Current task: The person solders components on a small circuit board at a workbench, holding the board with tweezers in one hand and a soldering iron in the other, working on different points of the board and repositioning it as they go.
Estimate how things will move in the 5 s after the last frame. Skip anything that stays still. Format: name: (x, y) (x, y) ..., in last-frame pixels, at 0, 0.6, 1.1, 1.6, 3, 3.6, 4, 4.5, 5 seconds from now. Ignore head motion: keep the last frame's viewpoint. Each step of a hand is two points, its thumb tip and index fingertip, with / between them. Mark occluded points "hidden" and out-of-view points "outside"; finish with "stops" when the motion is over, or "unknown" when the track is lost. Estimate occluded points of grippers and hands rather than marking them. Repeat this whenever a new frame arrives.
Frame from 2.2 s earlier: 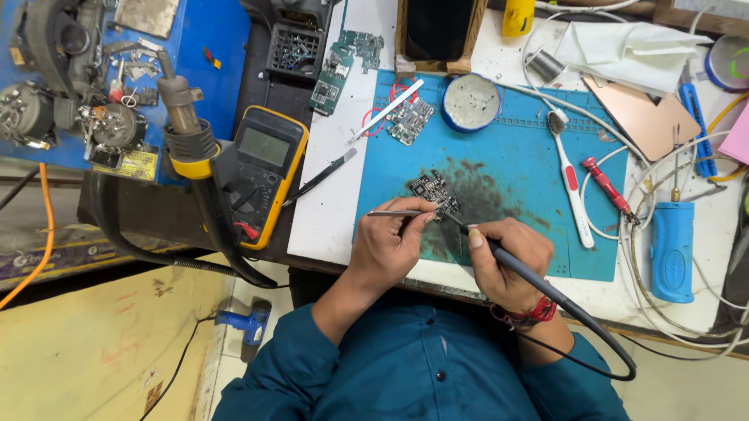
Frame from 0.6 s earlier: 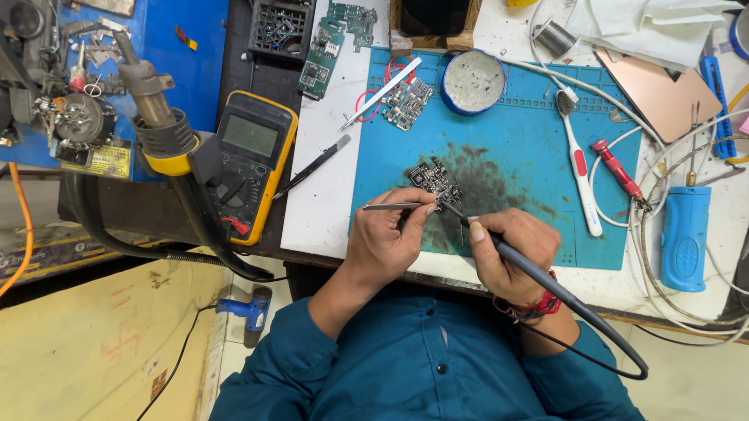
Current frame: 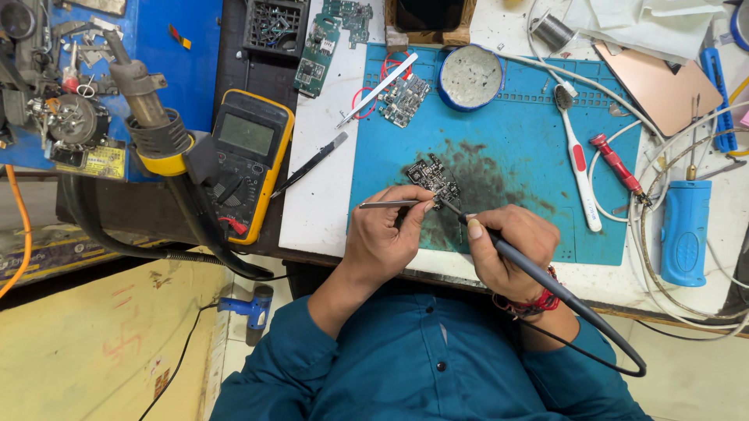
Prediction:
grey soldering iron: (503, 247) (504, 247) (502, 247) (504, 246) (504, 247) (476, 221) (468, 224) (504, 222) (510, 245)
black circuit board: (432, 180) (433, 179) (433, 180) (433, 179) (431, 179) (431, 181) (436, 186) (440, 192) (440, 193)
left hand: (428, 203)/(428, 194) (429, 203)/(429, 193) (428, 202)/(428, 194) (429, 203)/(429, 195) (429, 202)/(429, 194) (419, 193)/(415, 184) (422, 198)/(420, 191) (427, 202)/(424, 196) (427, 201)/(424, 195)
right hand: (472, 219)/(476, 224) (470, 217)/(475, 222) (470, 218)/(477, 221) (471, 218)/(478, 223) (473, 219)/(478, 224) (442, 213)/(459, 175) (444, 214)/(452, 183) (471, 206)/(510, 179) (478, 219)/(482, 222)

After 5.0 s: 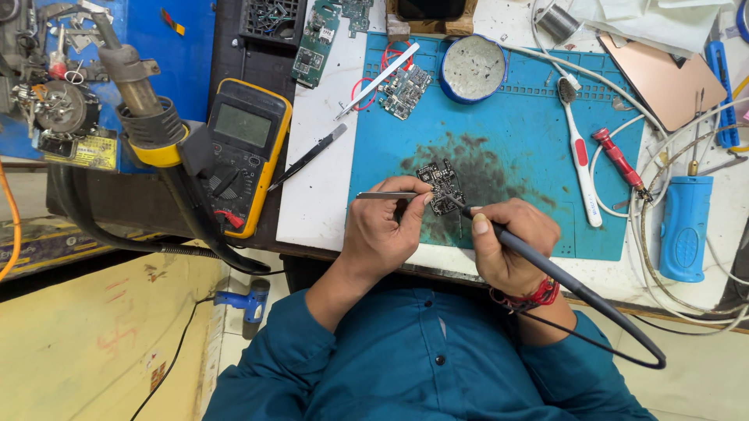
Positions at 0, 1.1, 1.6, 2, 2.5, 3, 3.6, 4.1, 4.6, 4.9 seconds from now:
grey soldering iron: (510, 240) (504, 240) (505, 241) (505, 241) (466, 220) (532, 195) (517, 213) (503, 222) (512, 242) (497, 245)
metal tweezers: (392, 195) (391, 195) (392, 195) (392, 195) (407, 105) (405, 84) (372, 219) (360, 216) (380, 190) (388, 192)
black circuit board: (440, 187) (440, 187) (440, 188) (440, 186) (436, 182) (520, 148) (523, 147) stops
green circuit board with silver chips: (405, 90) (405, 90) (405, 90) (405, 90) (405, 90) (405, 90) (405, 90) (405, 90) (436, 187) (437, 186)
left hand: (427, 195)/(424, 189) (427, 195)/(425, 189) (427, 196)/(425, 190) (428, 194)/(426, 190) (411, 122)/(387, 129) (393, 110)/(388, 116) (392, 214)/(384, 208) (388, 210)/(391, 194) (418, 188)/(418, 177) (421, 191)/(421, 182)
right hand: (479, 213)/(482, 216) (474, 213)/(478, 216) (474, 213)/(478, 216) (475, 211)/(480, 215) (436, 214)/(454, 175) (513, 170)/(544, 139) (502, 187)/(522, 163) (474, 200)/(508, 170) (475, 214)/(480, 208) (461, 216)/(470, 216)

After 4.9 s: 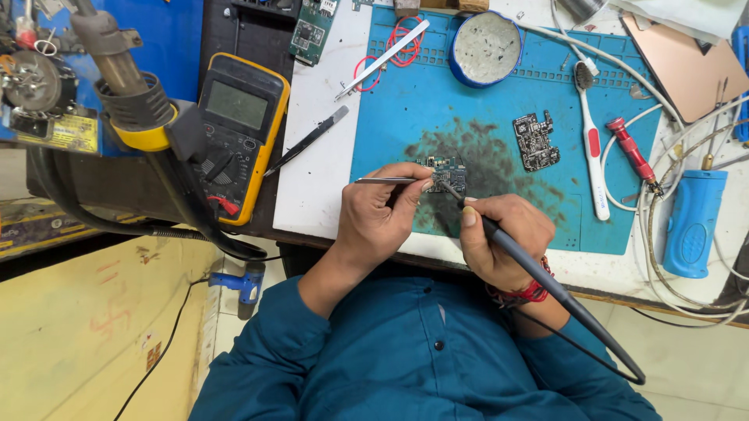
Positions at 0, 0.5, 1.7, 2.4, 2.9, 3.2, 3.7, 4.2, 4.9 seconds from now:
grey soldering iron: (502, 237) (497, 237) (497, 229) (505, 221) (499, 238) (494, 238) stops
right hand: (466, 207)/(475, 207) (462, 207)/(473, 206) (470, 190)/(471, 176) (475, 189)/(505, 173) (463, 207)/(472, 208) stops

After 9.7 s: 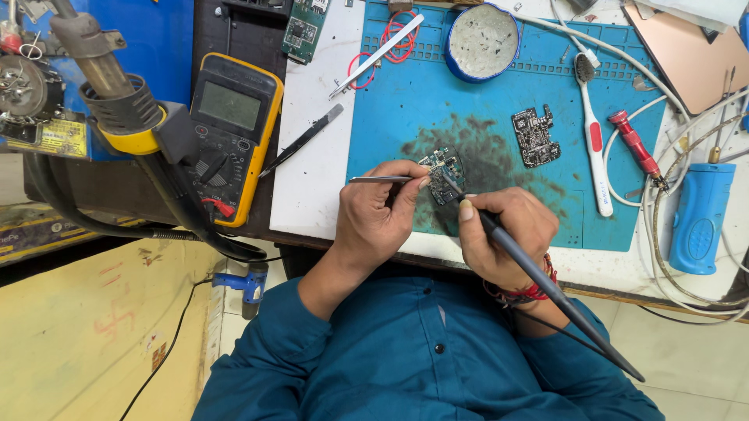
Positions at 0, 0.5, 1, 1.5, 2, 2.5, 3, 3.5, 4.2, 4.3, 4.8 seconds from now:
grey soldering iron: (501, 235) (493, 237) (495, 237) (501, 236) (486, 219) (474, 213) (522, 219) (526, 234) (512, 236) stops
metal tweezers: (387, 179) (388, 178) (389, 179) (389, 179) (368, 169) (375, 169) (377, 170) (388, 173) stops
right hand: (465, 202)/(475, 205) (460, 203)/(471, 204) (461, 204)/(471, 203) (470, 204)/(479, 204) (457, 197)/(480, 162) (461, 190)/(461, 156) (493, 184)/(517, 161) (491, 203)/(491, 203) (477, 204)/(482, 209) stops

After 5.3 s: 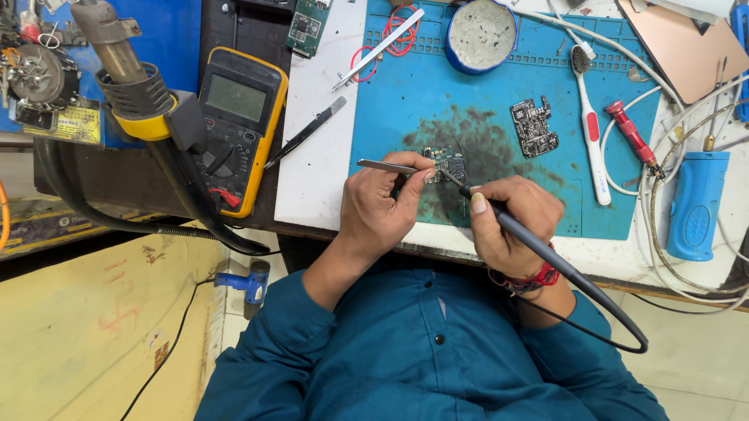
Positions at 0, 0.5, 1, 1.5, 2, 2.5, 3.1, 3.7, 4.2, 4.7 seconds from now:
grey soldering iron: (510, 223) (509, 224) (509, 223) (477, 216) (479, 201) (483, 199) (484, 201) (478, 196) (519, 195) (528, 204)
metal tweezers: (392, 167) (393, 168) (392, 167) (379, 159) (367, 149) (429, 43) (403, 49) (370, 164) (380, 169) (381, 166)
left hand: (429, 170)/(427, 164) (429, 171)/(427, 165) (429, 171)/(427, 165) (420, 161)/(416, 149) (419, 150)/(415, 134) (464, 46)/(464, 33) (447, 47)/(450, 34) (416, 161)/(414, 151) (424, 164)/(422, 156) (425, 162)/(425, 152)
right hand: (477, 193)/(483, 197) (475, 193)/(482, 199) (476, 192)/(481, 198) (451, 186)/(457, 167) (456, 180)/(466, 151) (454, 184)/(470, 152) (451, 185)/(469, 152) (457, 183)/(461, 151) (492, 177)/(521, 152) (497, 178)/(496, 172)

